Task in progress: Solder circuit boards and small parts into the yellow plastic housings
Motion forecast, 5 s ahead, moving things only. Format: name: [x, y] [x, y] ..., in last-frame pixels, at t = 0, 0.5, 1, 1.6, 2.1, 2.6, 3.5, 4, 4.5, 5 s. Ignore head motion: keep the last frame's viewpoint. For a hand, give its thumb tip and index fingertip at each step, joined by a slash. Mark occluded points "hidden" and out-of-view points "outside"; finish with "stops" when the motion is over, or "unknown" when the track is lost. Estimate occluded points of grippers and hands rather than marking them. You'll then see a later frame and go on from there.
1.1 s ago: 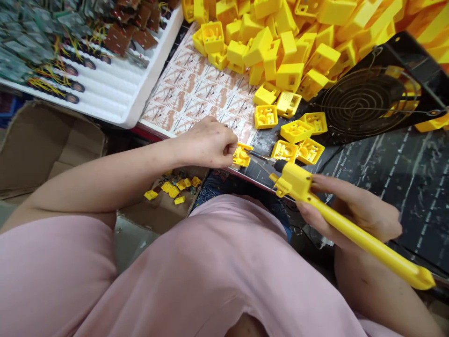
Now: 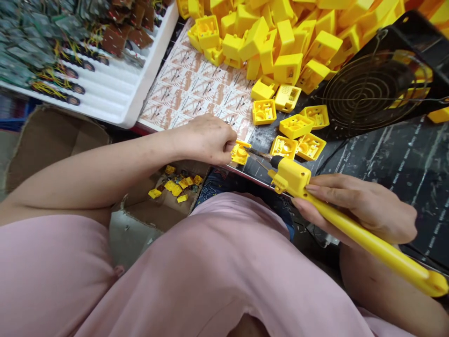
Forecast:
yellow soldering gun: [314, 197] [419, 198] [351, 165] [308, 144] [302, 153] stops
yellow plastic housing: [283, 148] [283, 148] [283, 148] [283, 147] [268, 158] [263, 156] stops
small green circuit board: hidden hidden hidden hidden hidden outside [218, 106] stops
left hand: [225, 152]/[221, 153] [232, 148]/[239, 124] [220, 145]/[231, 134] [235, 162]/[252, 133] [216, 117]/[221, 109] outside [150, 35]/[160, 19] [132, 34]/[134, 13] [127, 40]/[139, 30] [121, 16]/[122, 2]
right hand: [298, 203]/[297, 192] [378, 214]/[383, 155] unknown

